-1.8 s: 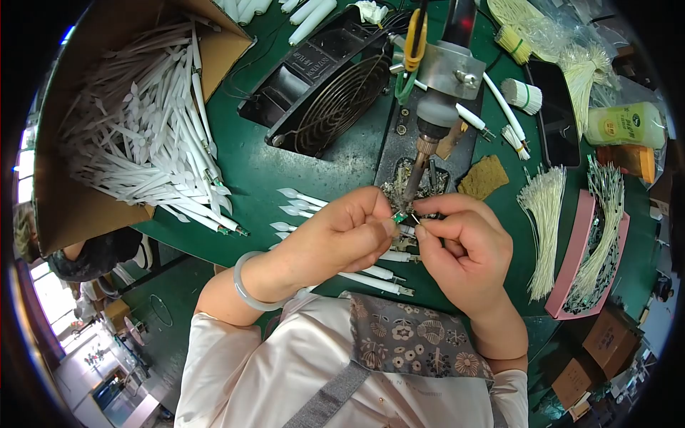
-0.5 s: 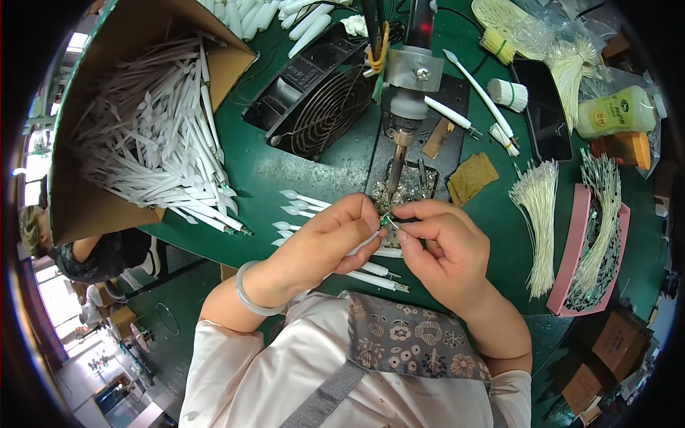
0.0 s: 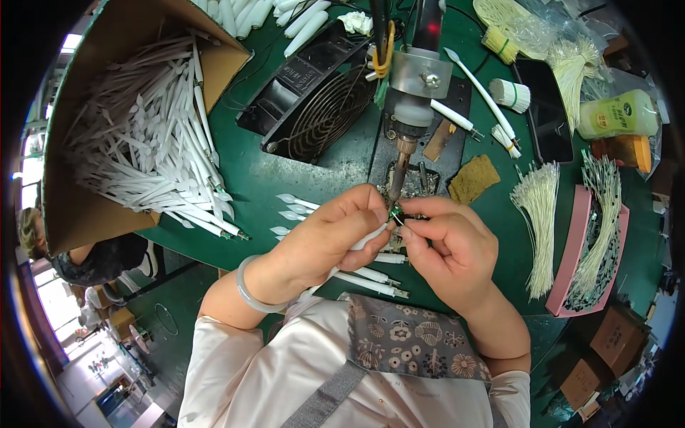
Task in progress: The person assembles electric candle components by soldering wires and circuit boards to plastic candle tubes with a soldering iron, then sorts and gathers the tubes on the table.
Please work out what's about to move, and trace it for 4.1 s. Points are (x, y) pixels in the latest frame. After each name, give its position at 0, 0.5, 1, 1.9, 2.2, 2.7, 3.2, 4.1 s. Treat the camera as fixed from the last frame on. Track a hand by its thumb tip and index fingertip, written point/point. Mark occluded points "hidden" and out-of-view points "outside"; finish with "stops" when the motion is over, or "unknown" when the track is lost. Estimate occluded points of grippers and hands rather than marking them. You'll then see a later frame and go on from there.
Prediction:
white candle tube with circuit board: (366, 240) (365, 240) (367, 254) hidden hidden hidden hidden hidden
bunch of white candle tubes: (359, 272) (359, 272) (359, 272) (359, 272) (357, 273) (354, 288) (302, 325) (232, 293)
thin solder wire: (399, 221) (399, 221) (432, 211) (475, 205) (482, 204) (482, 202) (478, 206) (490, 175)
left hand: (382, 213)/(382, 223) (381, 216)/(379, 222) (378, 231)/(376, 238) (337, 285)/(352, 231) (336, 282)/(352, 235) (336, 285)/(345, 275) (305, 329)/(289, 315) (229, 299)/(199, 281)
right hand: (407, 231)/(416, 227) (406, 229)/(416, 226) (436, 220)/(444, 216) (481, 216)/(485, 215) (487, 212)/(489, 213) (487, 211)/(488, 209) (488, 215)/(488, 215) (497, 189)/(496, 186)

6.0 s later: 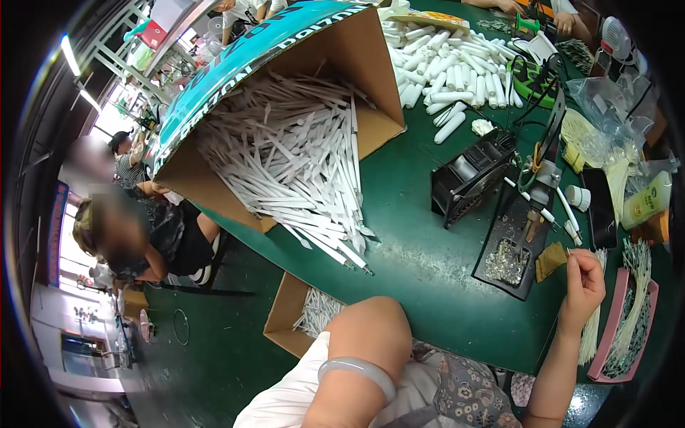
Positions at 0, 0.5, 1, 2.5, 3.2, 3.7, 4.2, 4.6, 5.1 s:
thin solder wire: hidden hidden (569, 249) (572, 255) (571, 257) (567, 260) (518, 303) (471, 335) (495, 339)

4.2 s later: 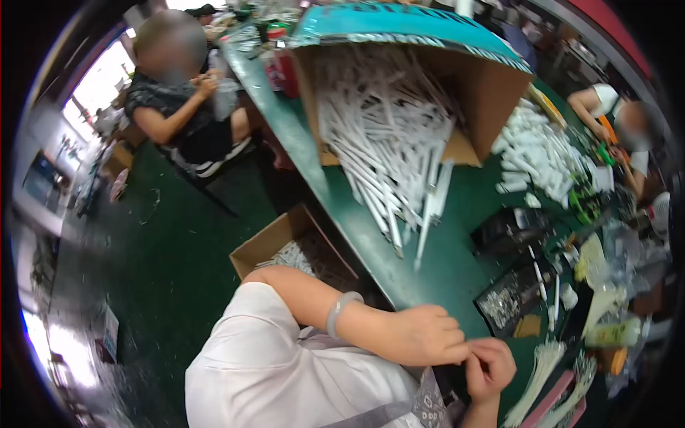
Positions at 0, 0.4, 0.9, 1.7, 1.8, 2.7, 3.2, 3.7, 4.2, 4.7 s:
thin solder wire: (505, 336) (463, 342) (478, 355) (499, 374) (498, 376) hidden hidden hidden hidden hidden
yellow-brown cleaning sponge: (527, 326) (527, 326) (526, 326) (502, 295) (500, 297) (532, 322) stops
white candle tube with circuit board: hidden hidden hidden hidden hidden (453, 229) (473, 320) (485, 336) (495, 332) (495, 334)
left hand: (439, 354)/(457, 346) (460, 248)/(464, 237) (425, 245)/(442, 239) (431, 272)/(452, 269) (434, 273)/(454, 270) (439, 264)/(454, 263) (440, 359)/(446, 363) (493, 329)/(504, 320) (496, 334)/(491, 338) (492, 331)/(485, 339)
right hand: (469, 352)/(475, 349) (466, 351)/(471, 347) (522, 340)/(530, 323) (531, 305)/(529, 305) (529, 309)/(526, 307) (537, 329)/(550, 320) (471, 343)/(466, 328) (457, 353)/(469, 350) (497, 343)/(513, 333) (494, 344)/(503, 337)

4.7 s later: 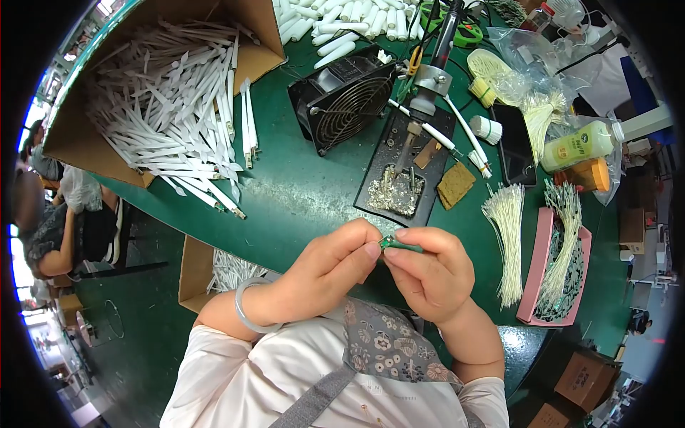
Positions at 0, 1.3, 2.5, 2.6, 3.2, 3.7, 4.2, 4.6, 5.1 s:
thin solder wire: hidden hidden (408, 317) hidden hidden hidden (414, 204) (393, 199) (395, 196)
white candle tube with circuit board: (382, 247) hidden (295, 181) (303, 196) (373, 225) (378, 213) (383, 196) (386, 192) (388, 187)
left hand: (373, 247)/(374, 259) (342, 319)/(360, 266) (292, 191)/(293, 175) (307, 204)/(308, 188) (366, 229)/(364, 234) (372, 219)/(371, 225) (377, 203)/(378, 206) (382, 197)/(380, 202) (383, 191)/(381, 195)
right hand: (391, 259)/(392, 248) (344, 352)/(356, 332) (406, 282)/(389, 253) (389, 263)/(380, 235) (384, 233)/(392, 219) (408, 231)/(410, 212) (418, 216)/(416, 198) (396, 210)/(405, 203) (398, 206)/(405, 197)

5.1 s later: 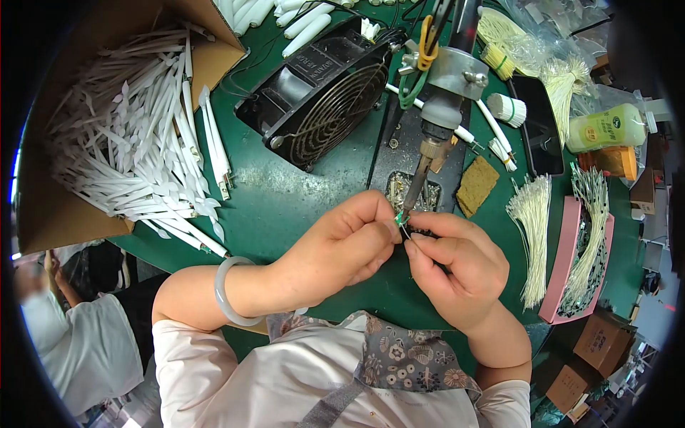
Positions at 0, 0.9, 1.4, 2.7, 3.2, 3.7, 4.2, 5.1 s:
thin solder wire: (407, 234) (408, 234) (407, 235) (409, 234) (410, 232) (413, 231) (413, 256) hidden
white candle tube with circuit board: (397, 221) (398, 224) (399, 228) (400, 227) (400, 226) (398, 225) (288, 256) (354, 245)
white candle tube with circuit board: (216, 139) (216, 139) (216, 139) (216, 139) (216, 139) (216, 139) (216, 139) (203, 126)
left hand: (390, 227)/(388, 234) (391, 232)/(387, 241) (394, 239)/(385, 245) (386, 229)/(385, 240) (387, 230)/(385, 238) (380, 234)/(379, 236) (377, 267)/(376, 251) (215, 189)/(219, 180)
right hand: (411, 246)/(419, 239) (415, 245)/(423, 240) (414, 245)/(421, 237) (416, 247)/(424, 241) (416, 246)/(426, 238) (418, 242)/(426, 234) (415, 265)/(425, 256) (400, 263)/(393, 250)

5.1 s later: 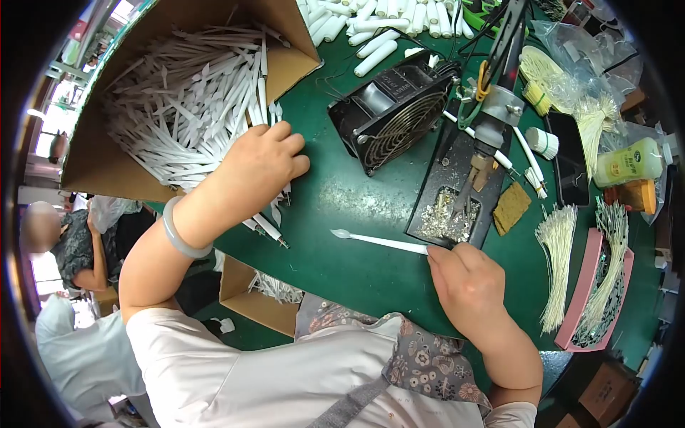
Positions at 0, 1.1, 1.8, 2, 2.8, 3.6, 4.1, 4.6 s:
thin solder wire: hidden (471, 298) (462, 290) (465, 289) (448, 251) (454, 236) (455, 234) (450, 239)
white candle tube with circuit board: (278, 120) (414, 270) (420, 267) (419, 264) (433, 240) (440, 224) (440, 223) (440, 232)
left hand: (284, 176)/(290, 168) (412, 271)/(417, 272) (420, 270)/(424, 268) (419, 261)/(424, 260) (435, 240)/(427, 246) (440, 226)/(440, 231) (440, 224)/(438, 232) (437, 236)/(434, 239)
right hand: (441, 265)/(436, 251) (440, 283)/(447, 268) (444, 282)/(442, 258) (444, 284)/(443, 258) (453, 262)/(461, 255) (457, 249)/(467, 245) (458, 246)/(468, 242) (454, 253)/(464, 247)

